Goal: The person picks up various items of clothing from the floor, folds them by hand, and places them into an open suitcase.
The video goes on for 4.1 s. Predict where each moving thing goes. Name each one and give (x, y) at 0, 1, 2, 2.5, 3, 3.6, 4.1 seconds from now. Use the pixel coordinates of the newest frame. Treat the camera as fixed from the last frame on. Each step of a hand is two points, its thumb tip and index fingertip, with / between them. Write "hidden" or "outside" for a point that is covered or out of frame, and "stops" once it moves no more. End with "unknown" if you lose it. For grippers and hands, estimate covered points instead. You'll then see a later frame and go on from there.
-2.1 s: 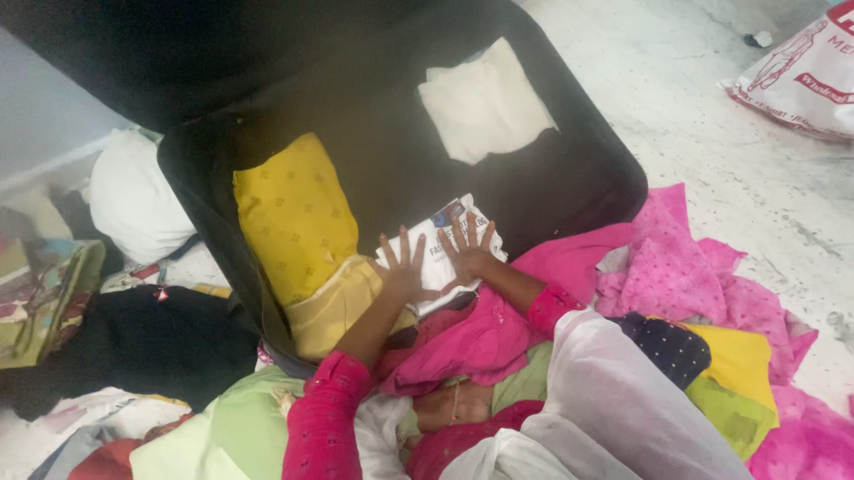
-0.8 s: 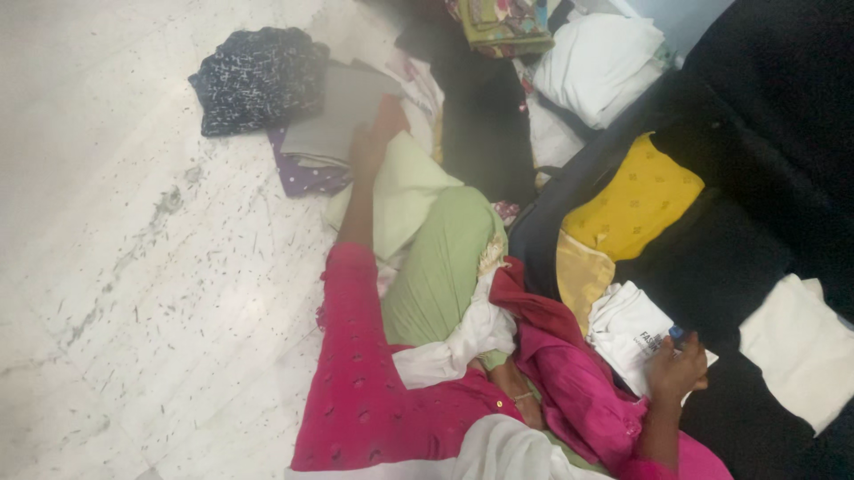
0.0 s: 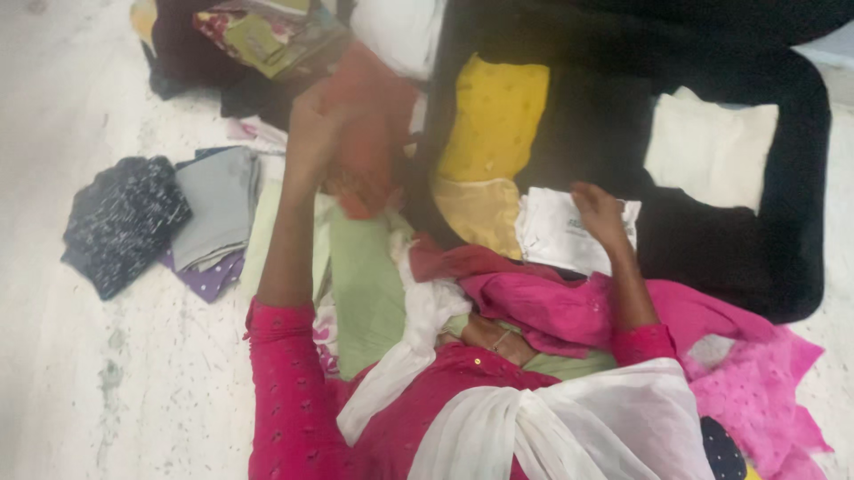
folded orange-red cloth: (367, 127) (568, 214) (517, 191) (503, 221) (484, 205) (493, 204) (492, 205)
left hand: (357, 108)/(357, 88) (566, 178)/(583, 161) (497, 179)/(499, 149) (483, 213)/(492, 184) (504, 219)/(514, 200) (508, 207)/(515, 194) (369, 191)/(362, 178)
right hand: (572, 195)/(574, 186) (602, 240)/(569, 221) (562, 192)/(548, 180) (515, 232)/(535, 201) (473, 245)/(489, 205) (482, 237)/(492, 203) (487, 231)/(494, 199)

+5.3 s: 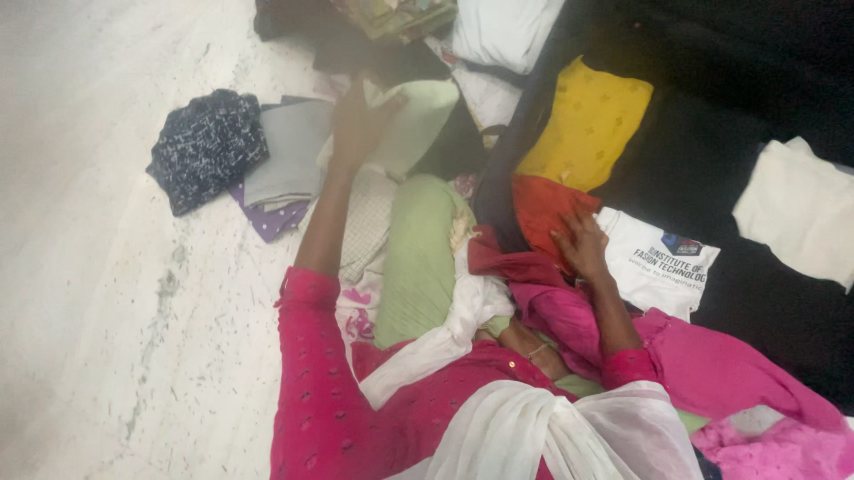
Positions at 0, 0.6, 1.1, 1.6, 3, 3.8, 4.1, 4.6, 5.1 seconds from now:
folded pale green cloth: (404, 127) (672, 301) (649, 215) (603, 136) stops
left hand: (404, 106)/(376, 85) (606, 287)/(610, 277) (579, 280)/(571, 279) (578, 269)/(572, 270) (583, 268)/(574, 268) (577, 270)/(569, 269) (584, 265)/(576, 263) (581, 255)/(578, 251) (378, 212)/(362, 199)
right hand: (554, 231)/(562, 213) (710, 290)/(679, 258) (688, 209)/(655, 183) (609, 170)/(578, 172) (607, 180)/(625, 163) (542, 166)/(557, 143) (554, 171)/(590, 151) (574, 194)/(577, 176) (581, 197)/(582, 183)

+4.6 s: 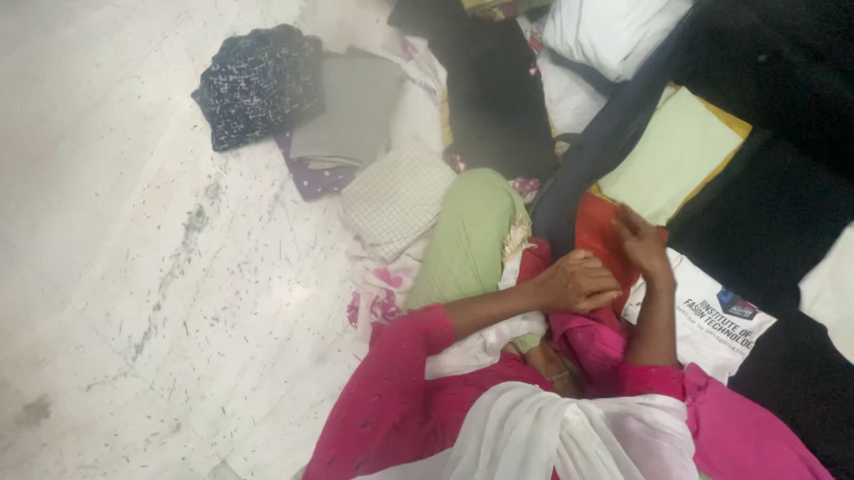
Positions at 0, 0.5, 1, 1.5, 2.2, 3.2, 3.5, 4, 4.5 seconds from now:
folded white checked cloth: (396, 200) (396, 200) (405, 199) (417, 210) (727, 385) (772, 430) (821, 457) outside outside
left hand: (612, 294)/(609, 289) (407, 193)/(394, 176) (410, 161)/(388, 140) (403, 184)/(401, 176) (681, 374)/(700, 309) (750, 374)/(730, 379) (703, 346)/(692, 351) (699, 342)/(693, 347) (699, 337)/(692, 342)
right hand: (615, 225)/(623, 206) (622, 229)/(626, 214) (620, 227)/(625, 212) (624, 235)/(628, 219) (729, 400)/(713, 361) (782, 459)/(782, 443) (833, 473)/(839, 462) outside outside

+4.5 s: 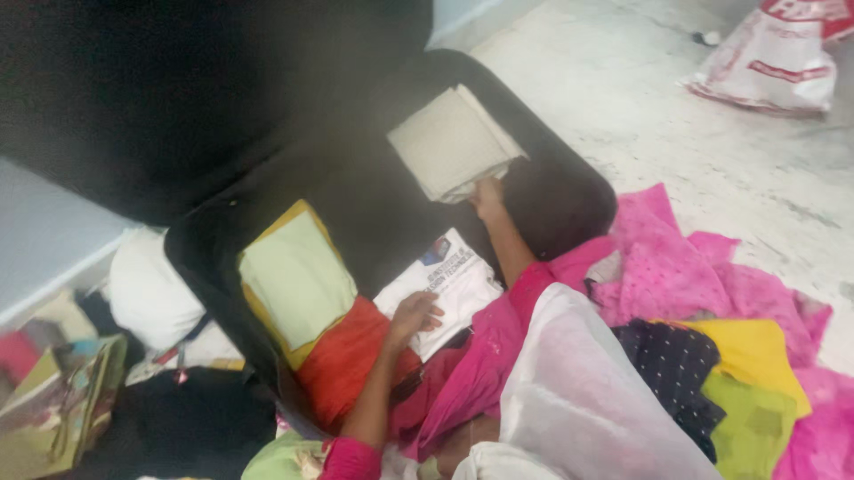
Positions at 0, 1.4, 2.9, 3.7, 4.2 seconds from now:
left hand: (427, 299)/(434, 298) (430, 306)/(436, 300) (429, 304)/(435, 302) (439, 313)/(417, 285) (433, 308)/(405, 283)
right hand: (474, 174)/(473, 171) (508, 349)/(500, 336) (541, 217)/(545, 193) (441, 263)/(446, 228) (419, 291)/(407, 262)

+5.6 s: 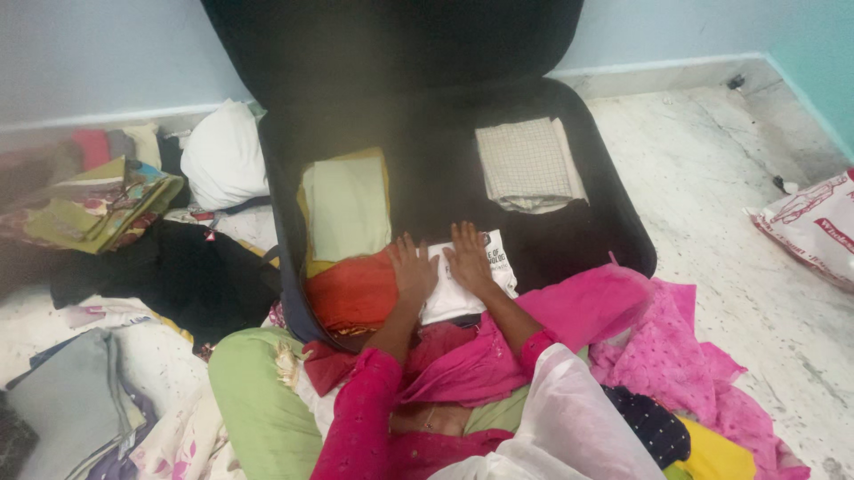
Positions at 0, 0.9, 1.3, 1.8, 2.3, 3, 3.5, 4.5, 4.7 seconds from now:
left hand: (436, 259)/(421, 239) (436, 259)/(421, 240) (437, 258)/(421, 240) (436, 255)/(420, 238) (436, 255)/(420, 237) (435, 255)/(419, 238) (439, 250)/(420, 229) (432, 152)/(418, 132) (430, 144)/(416, 127)
right hand: (445, 250)/(455, 226) (443, 251)/(454, 226) (443, 254)/(449, 235) (444, 250)/(454, 228) (444, 251)/(450, 233) (443, 250)/(449, 233) (444, 248)/(448, 232) (436, 155)/(445, 136) (433, 144)/(444, 124)

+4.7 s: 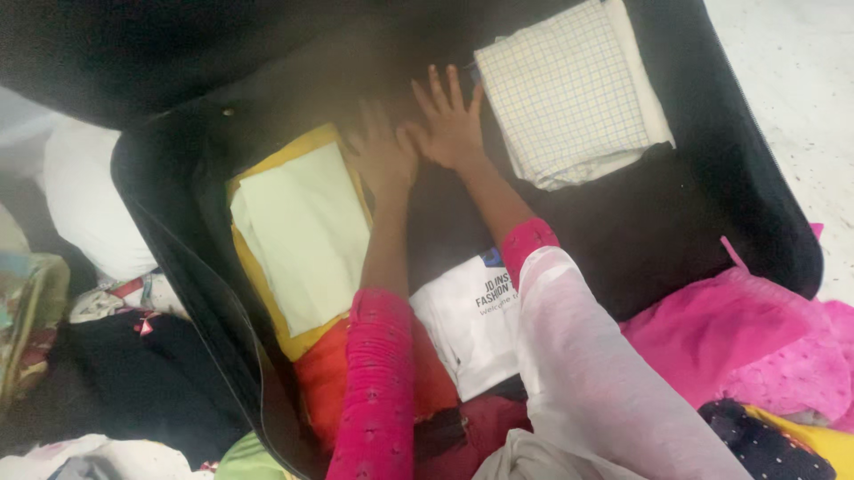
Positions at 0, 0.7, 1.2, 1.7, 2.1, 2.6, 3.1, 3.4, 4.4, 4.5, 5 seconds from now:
folded grey cloth: (69, 471) (69, 471) (69, 471) (69, 471) (69, 471) (115, 456) (68, 475) (173, 368) (451, 214) (450, 210) (452, 223)
left hand: (402, 129)/(374, 101) (420, 201)/(389, 168) (416, 256)/(385, 223) (348, 380)/(359, 340) outside outside outside outside (385, 266)/(393, 262) (399, 261)/(397, 255) (410, 283)/(399, 261)
right hand: (407, 128)/(418, 83) (421, 185)/(445, 139) (415, 245)/(438, 217) (406, 270)/(421, 261) (417, 262)/(426, 249) (418, 255)/(423, 241) (416, 268)/(417, 259) (421, 279)/(422, 249) (506, 263)/(527, 236) (507, 254)/(528, 231) (492, 272)/(509, 235)

